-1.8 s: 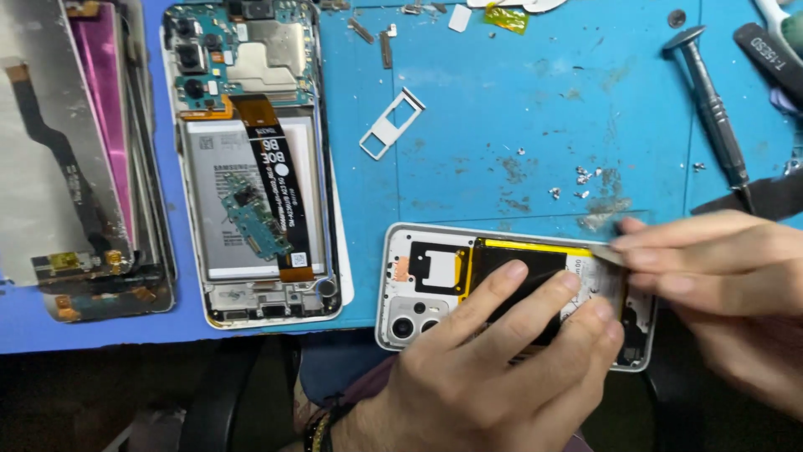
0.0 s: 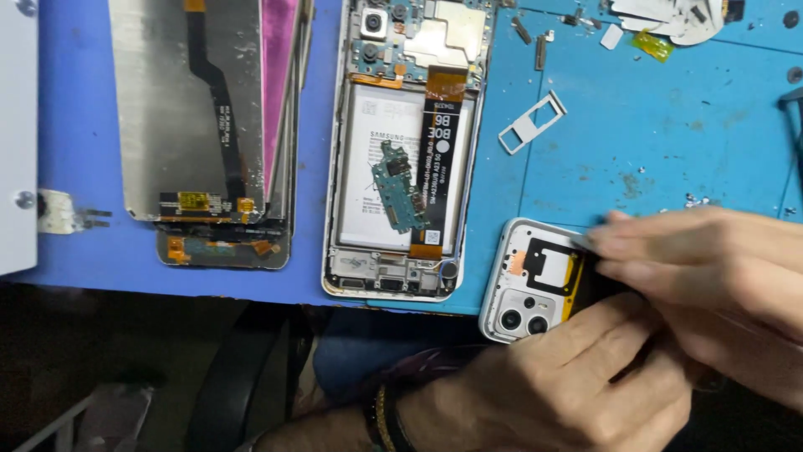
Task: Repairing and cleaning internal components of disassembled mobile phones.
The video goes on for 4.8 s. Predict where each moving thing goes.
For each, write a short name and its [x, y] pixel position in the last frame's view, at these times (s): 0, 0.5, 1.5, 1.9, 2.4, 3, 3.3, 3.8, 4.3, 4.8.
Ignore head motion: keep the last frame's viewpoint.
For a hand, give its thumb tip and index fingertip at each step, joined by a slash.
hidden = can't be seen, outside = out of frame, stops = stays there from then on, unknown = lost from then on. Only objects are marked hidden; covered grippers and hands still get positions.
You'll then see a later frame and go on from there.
white phone with yellow-edged battery: [600, 296] [570, 291] [624, 305] [669, 312] [738, 338] [710, 310] [704, 313] [575, 446] [499, 330] [493, 333]
slim metal scalpel: [678, 295] [646, 321] outside outside outside stops
gray cleaning rag: hidden hidden hidden outside outside outside outside [734, 168] outside [727, 207]
left hand: [673, 356]/[670, 350] [675, 344]/[664, 365] [708, 346]/[708, 346] [735, 370]/[753, 374] [773, 416]/[778, 405] [687, 379]/[785, 261] [683, 304]/[801, 259] [553, 415]/[627, 401] [489, 319]/[515, 304] [482, 310]/[510, 301]
right hand: [614, 293]/[602, 283] [620, 255]/[593, 299] unknown

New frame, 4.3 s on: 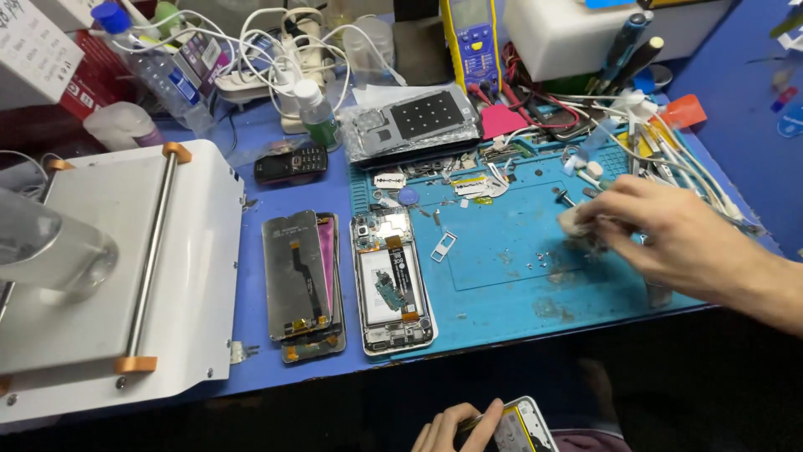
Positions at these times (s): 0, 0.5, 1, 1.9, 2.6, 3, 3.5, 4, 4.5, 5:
white phone with yellow-edged battery: [499, 437] [495, 440] outside [484, 449] outside outside outside [497, 451] outside [580, 369]
gray cleaning rag: [585, 229] [606, 294] [570, 225] hidden outside outside [674, 429] outside outside [661, 199]
left hand: [490, 431]/[500, 408] [481, 425]/[493, 405] outside/[498, 409] outside/[490, 406] outside/[490, 413] outside/[486, 413] outside/[491, 412] outside/[500, 417] outside/[532, 414] [577, 369]/[598, 320]
right hand: [605, 233]/[585, 219] [613, 303]/[609, 304] [585, 238]/[560, 218] [680, 372]/[681, 375] [671, 433]/[654, 435] outside [593, 380]/[582, 382] [763, 334]/[783, 345] [704, 385]/[690, 388] [696, 201]/[673, 187]

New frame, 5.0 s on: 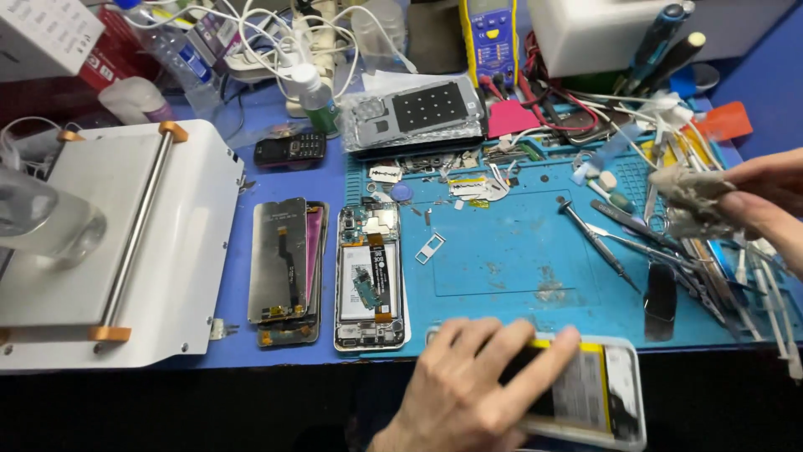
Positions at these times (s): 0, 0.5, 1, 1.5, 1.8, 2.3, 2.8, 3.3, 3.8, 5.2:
white phone with yellow-edged battery: [542, 383] [500, 283] [495, 287] [496, 296] stops
gray cleaning rag: [694, 203] [708, 195] [704, 181] outside [567, 441] [558, 433] [545, 395] [547, 396] [523, 353] [506, 440]
left hand: [540, 382]/[569, 334] [531, 340]/[513, 240] [529, 328]/[514, 253] outside/[562, 392] [551, 449]/[546, 424] [543, 450]/[525, 426] [539, 444]/[525, 426] [505, 430]/[499, 346] [486, 380]/[483, 336] [439, 407]/[464, 341]
right hand: [727, 209]/[702, 191] [726, 201]/[734, 178] [724, 195]/[726, 173] outside outside/[582, 426] [613, 447]/[586, 426] [616, 414]/[589, 332] [574, 354]/[560, 305] [555, 312]/[555, 271] [518, 449]/[527, 446]

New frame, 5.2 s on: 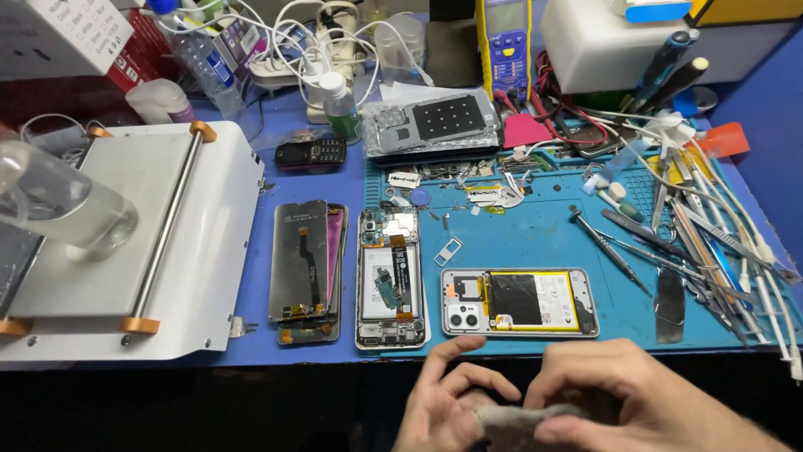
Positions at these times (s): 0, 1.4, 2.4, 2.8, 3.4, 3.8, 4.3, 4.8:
gray cleaning rag: [527, 424] [431, 427] [572, 360] [540, 363] [430, 442] [431, 449] [458, 422] [601, 410]
clear spray bottle: [60, 201] [591, 384] outside outside [268, 190] [44, 183] [37, 181] hidden
left hand: [464, 396]/[480, 341] [418, 410]/[433, 414] [537, 358]/[586, 353] [508, 364]/[559, 364] [403, 429]/outside [400, 431]/[429, 432] [458, 419]/[475, 434] [588, 374]/[600, 402]
right hand: [540, 428]/[548, 426] [601, 381]/[526, 332] outside/[600, 429] outside/[574, 421] [222, 130]/[203, 109] outside outside/[437, 405] [614, 418]/[614, 415]

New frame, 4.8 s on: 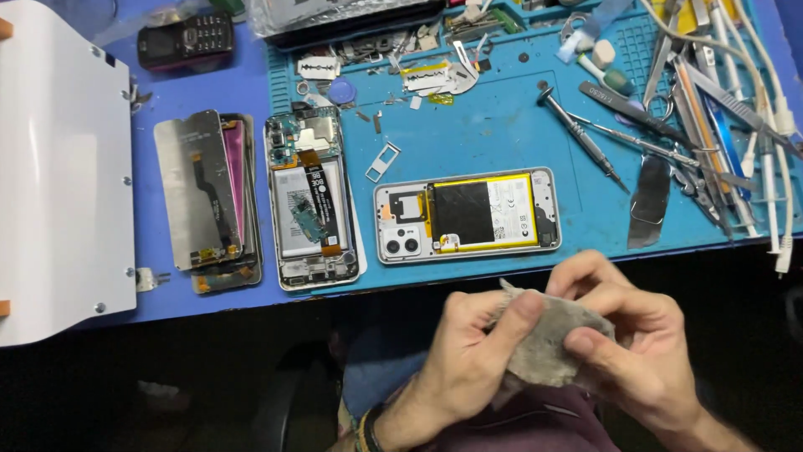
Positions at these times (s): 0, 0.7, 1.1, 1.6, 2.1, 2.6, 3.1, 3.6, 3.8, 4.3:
gray cleaning rag: [547, 342] [638, 269] [583, 244] [580, 242] [577, 214] [566, 192] [568, 193] [570, 199] [584, 219] [583, 205]
left hand: [536, 307]/[548, 332] [579, 316]/[564, 320] [532, 246]/[539, 226] [533, 241]/[530, 246] stops
right hand: [563, 346]/[563, 343] [612, 275]/[629, 247] [604, 280]/[572, 236] [615, 280]/[570, 225] [612, 248]/[566, 195] [610, 237]/[562, 188] [602, 244]/[557, 189] [619, 243]/[564, 206] [621, 245]/[569, 212] [618, 216]/[569, 210]

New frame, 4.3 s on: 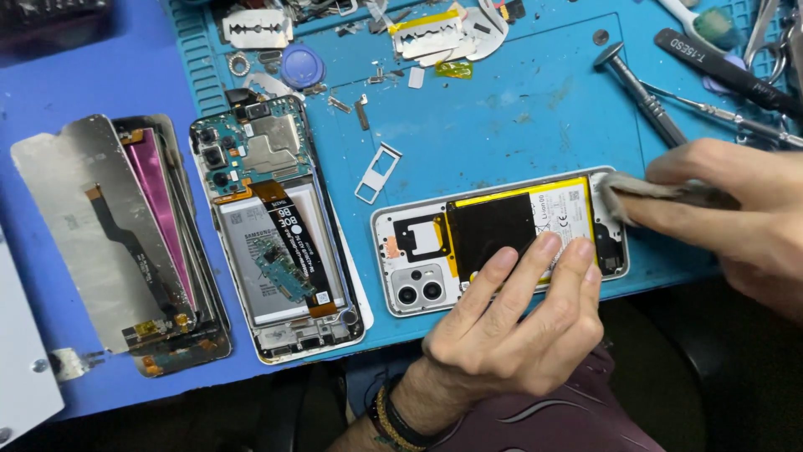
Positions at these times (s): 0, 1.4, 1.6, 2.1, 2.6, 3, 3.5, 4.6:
white phone with yellow-edged battery: [499, 241] [485, 241] [481, 239] [479, 242] [479, 240] stops
gray cleaning rag: [634, 192] [668, 192] [652, 179] [619, 187] [626, 185] [600, 183] [602, 177] [607, 173]
left hand: [579, 268]/[581, 272] [567, 266]/[565, 277] [563, 264]/[562, 273] [560, 263]/[563, 271] [562, 263]/[566, 270] stops
right hand: [682, 209]/[615, 201] [693, 264]/[653, 186] [652, 220]/[635, 197] [660, 218]/[601, 197] [664, 213]/[604, 193] [651, 208]/[597, 195] [650, 194]/[594, 191] [665, 193]/[596, 183]

